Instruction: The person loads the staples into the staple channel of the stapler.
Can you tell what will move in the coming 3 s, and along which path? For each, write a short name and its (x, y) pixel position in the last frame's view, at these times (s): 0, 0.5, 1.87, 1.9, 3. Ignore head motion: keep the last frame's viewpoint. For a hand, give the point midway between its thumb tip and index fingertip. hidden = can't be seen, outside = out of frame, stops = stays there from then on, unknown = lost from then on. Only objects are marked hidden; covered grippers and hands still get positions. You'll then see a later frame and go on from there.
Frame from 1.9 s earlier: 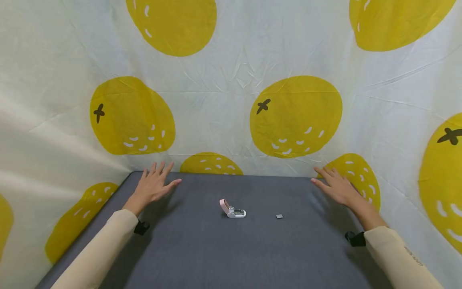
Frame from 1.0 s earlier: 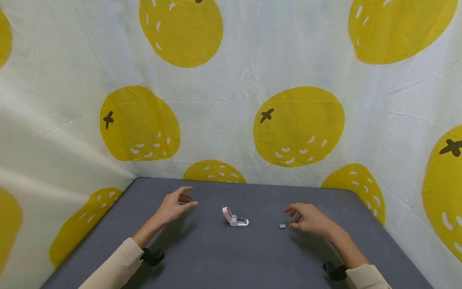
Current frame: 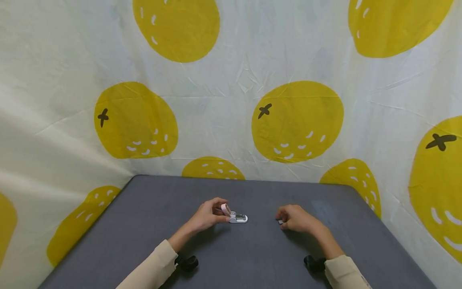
short silver strip of staples: (281, 222) (281, 222) (248, 213) (248, 213) (241, 210)
right hand: (284, 226) (286, 226) (253, 215) (252, 214) (246, 210)

